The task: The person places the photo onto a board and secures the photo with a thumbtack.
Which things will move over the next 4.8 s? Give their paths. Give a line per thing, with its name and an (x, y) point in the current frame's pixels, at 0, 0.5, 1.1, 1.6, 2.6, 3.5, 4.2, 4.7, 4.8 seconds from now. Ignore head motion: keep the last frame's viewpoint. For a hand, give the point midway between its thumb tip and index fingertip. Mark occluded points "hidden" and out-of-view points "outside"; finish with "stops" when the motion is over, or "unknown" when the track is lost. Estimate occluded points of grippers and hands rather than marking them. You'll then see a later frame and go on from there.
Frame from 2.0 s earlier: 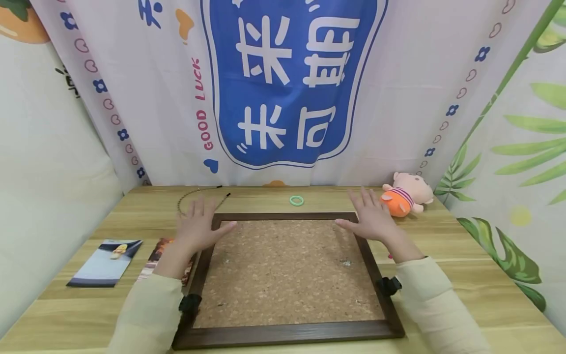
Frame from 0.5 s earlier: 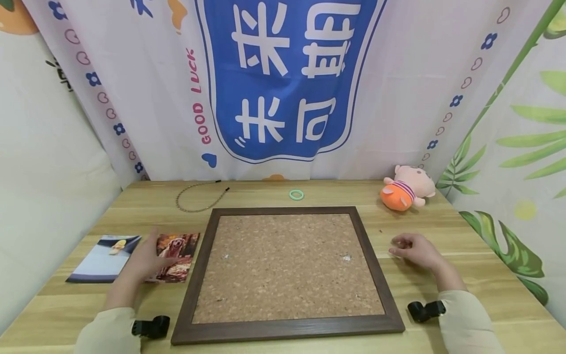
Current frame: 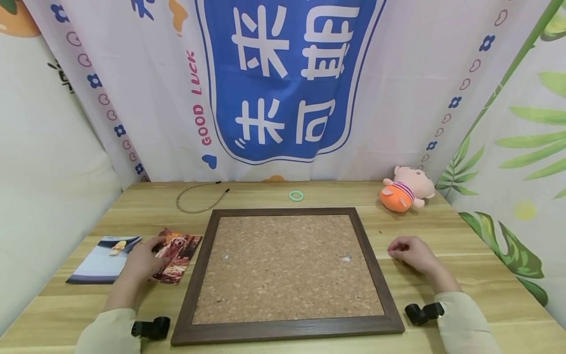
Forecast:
photo of a dog in autumn leaves: (175, 257) (176, 259) (171, 250) (185, 231) (270, 216) (332, 224) (335, 234) stops
red thumbtack: hidden hidden (396, 248) (398, 236) (361, 202) (348, 199) (347, 210) (340, 211) (338, 211)
left hand: (159, 247) (153, 249) (150, 242) (166, 223) (251, 211) (308, 220) (313, 230) stops
right hand: (380, 250) (382, 248) (383, 245) (386, 233) (352, 203) (338, 198) (338, 209) (331, 210) (330, 211)

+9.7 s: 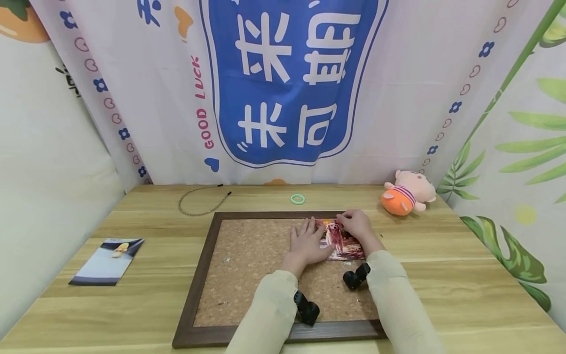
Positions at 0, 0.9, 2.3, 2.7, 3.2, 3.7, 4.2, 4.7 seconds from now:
blue photo of a yellow duck: (108, 262) (108, 262) (112, 261) (117, 260) (126, 255) (136, 250) (173, 227) (214, 214)
pale thumbtack: (381, 235) (381, 235) (381, 235) (382, 234) (382, 234) (382, 229) (381, 215) (347, 198)
left hand: (322, 234) (258, 202) (101, 244) (100, 254) unknown
right hand: (330, 218) (358, 197) (374, 232) (372, 232) (372, 234) (375, 229) (371, 212) (337, 197)

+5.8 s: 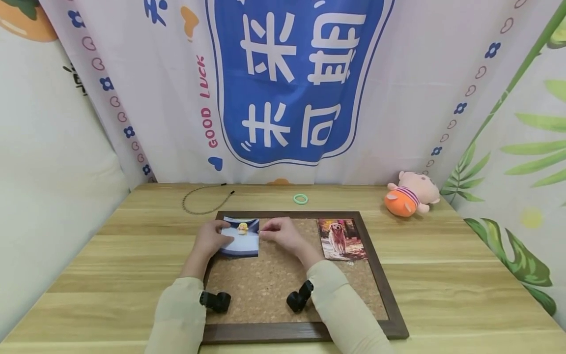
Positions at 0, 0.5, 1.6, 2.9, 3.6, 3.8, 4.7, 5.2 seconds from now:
pale thumbtack: (260, 232) (258, 238) (258, 236) (243, 218) stops
left hand: (224, 231) (225, 232) (235, 235) unknown
right hand: (254, 232) (250, 238) (250, 235) (235, 218) (232, 221) stops

